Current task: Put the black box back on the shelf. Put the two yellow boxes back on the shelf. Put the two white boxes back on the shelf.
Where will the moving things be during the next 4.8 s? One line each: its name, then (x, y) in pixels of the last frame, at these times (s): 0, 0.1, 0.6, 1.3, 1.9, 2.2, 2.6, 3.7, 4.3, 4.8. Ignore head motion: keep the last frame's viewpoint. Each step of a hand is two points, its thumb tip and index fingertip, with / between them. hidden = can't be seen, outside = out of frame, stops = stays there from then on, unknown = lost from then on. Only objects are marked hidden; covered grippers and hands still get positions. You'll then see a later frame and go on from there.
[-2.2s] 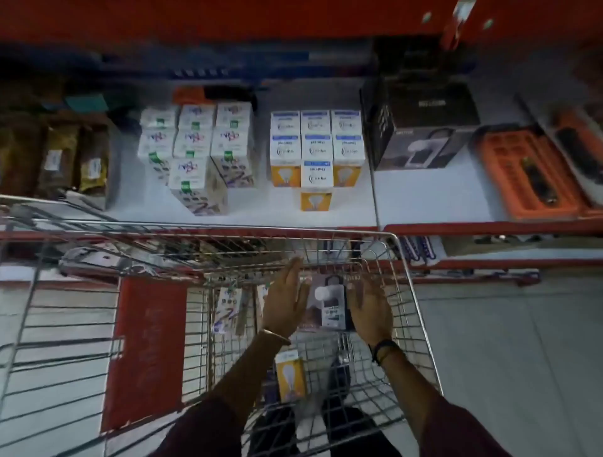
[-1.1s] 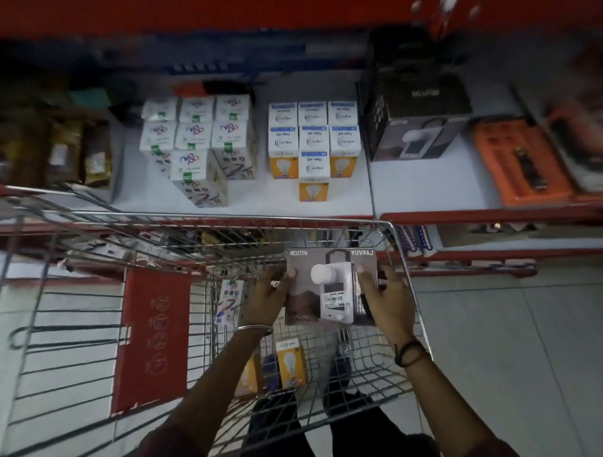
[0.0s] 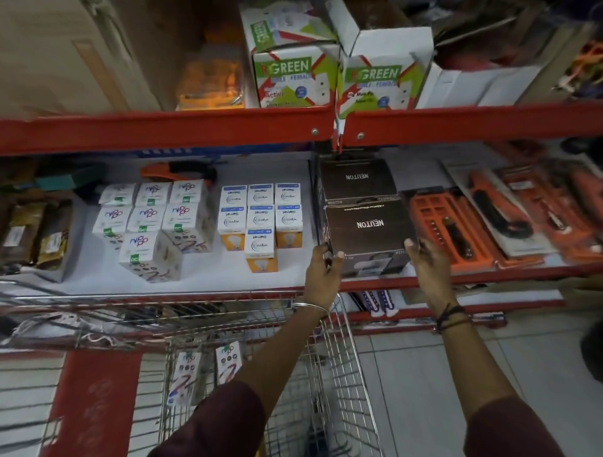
black Neuton box: (369, 237) (371, 239) (382, 236) stops
yellow and white bulb box: hidden hidden hidden outside (188, 439) (182, 381) (203, 270) (214, 260) stops
yellow and white bulb box: (247, 449) (247, 449) (247, 449) (248, 453) (242, 425) (248, 368) (289, 262) (300, 255) stops
white Nippo box: (186, 378) (186, 378) (186, 378) (186, 378) (186, 378) (186, 378) (186, 378) hidden (190, 379) (176, 392)
white Nippo box: (229, 362) (229, 362) (229, 362) (229, 362) (229, 362) (229, 362) (229, 362) (229, 362) (230, 374) (219, 380)
left hand: (343, 252)/(337, 246) (344, 251)/(337, 246) (283, 308)/(283, 288) (198, 456)/(193, 433) (186, 449)/(192, 409) (180, 403)/(184, 351) (208, 286)/(202, 247) (174, 354)/(177, 339) (174, 413)/(182, 368) (168, 407)/(176, 377)
right hand: (404, 238)/(404, 243) (404, 243)/(409, 240) (355, 291)/(361, 282) (235, 449)/(245, 416) (238, 429)/(239, 388) (232, 394)/(243, 341) (271, 282)/(287, 236) (220, 347)/(224, 322) (227, 389)/(230, 341) (212, 398)/(218, 361)

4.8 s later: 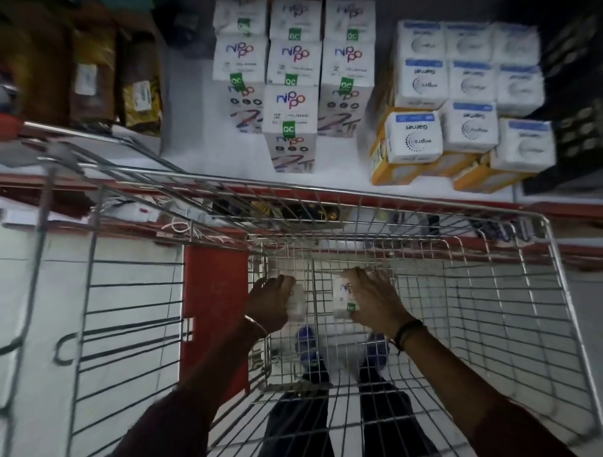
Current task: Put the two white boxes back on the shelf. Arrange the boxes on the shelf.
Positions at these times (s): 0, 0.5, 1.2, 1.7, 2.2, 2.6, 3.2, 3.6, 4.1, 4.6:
yellow and white bulb box: (408, 146) (408, 146) (408, 146) (408, 146) (408, 146) (408, 146) (408, 146) (408, 146) (431, 142) (426, 137)
yellow and white bulb box: (509, 154) (509, 154) (509, 154) (509, 154) (509, 154) (509, 154) (509, 154) (509, 154) (490, 154) (480, 144)
white Nippo box: (293, 301) (259, 256) (224, 121) (230, 115) (238, 121) (239, 117) (240, 112) (235, 120) stops
white Nippo box: (346, 296) (379, 256) (354, 111) (345, 119) (342, 123) (342, 118) (347, 115) (339, 127) stops
left hand: (287, 314)/(291, 285) (258, 280)/(254, 208) (216, 153)/(218, 80) (247, 147)/(207, 72) (236, 101)/(229, 116) (239, 95)/(201, 79) (275, 137)/(276, 81) (376, 168)/(388, 98) (406, 149)/(438, 101) (390, 157)/(429, 94)
right hand: (340, 314)/(343, 276) (364, 281)/(375, 183) (351, 143)/(351, 55) (334, 141)/(365, 60) (338, 118)/(357, 122) (326, 115)/(370, 80) (308, 141)/(311, 73) (460, 148)/(496, 89) (511, 177)/(549, 97) (495, 185)/(527, 94)

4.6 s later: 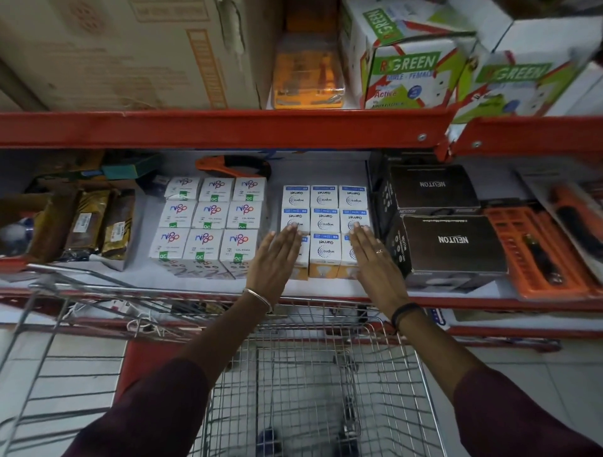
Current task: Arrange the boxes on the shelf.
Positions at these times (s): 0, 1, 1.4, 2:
left hand: (280, 269)/(294, 232) (289, 269)/(311, 239) (391, 267)/(387, 234) (420, 264)/(417, 235)
right hand: (361, 285)/(357, 229) (329, 271)/(334, 231) (435, 244)/(452, 221) (467, 261)/(488, 242)

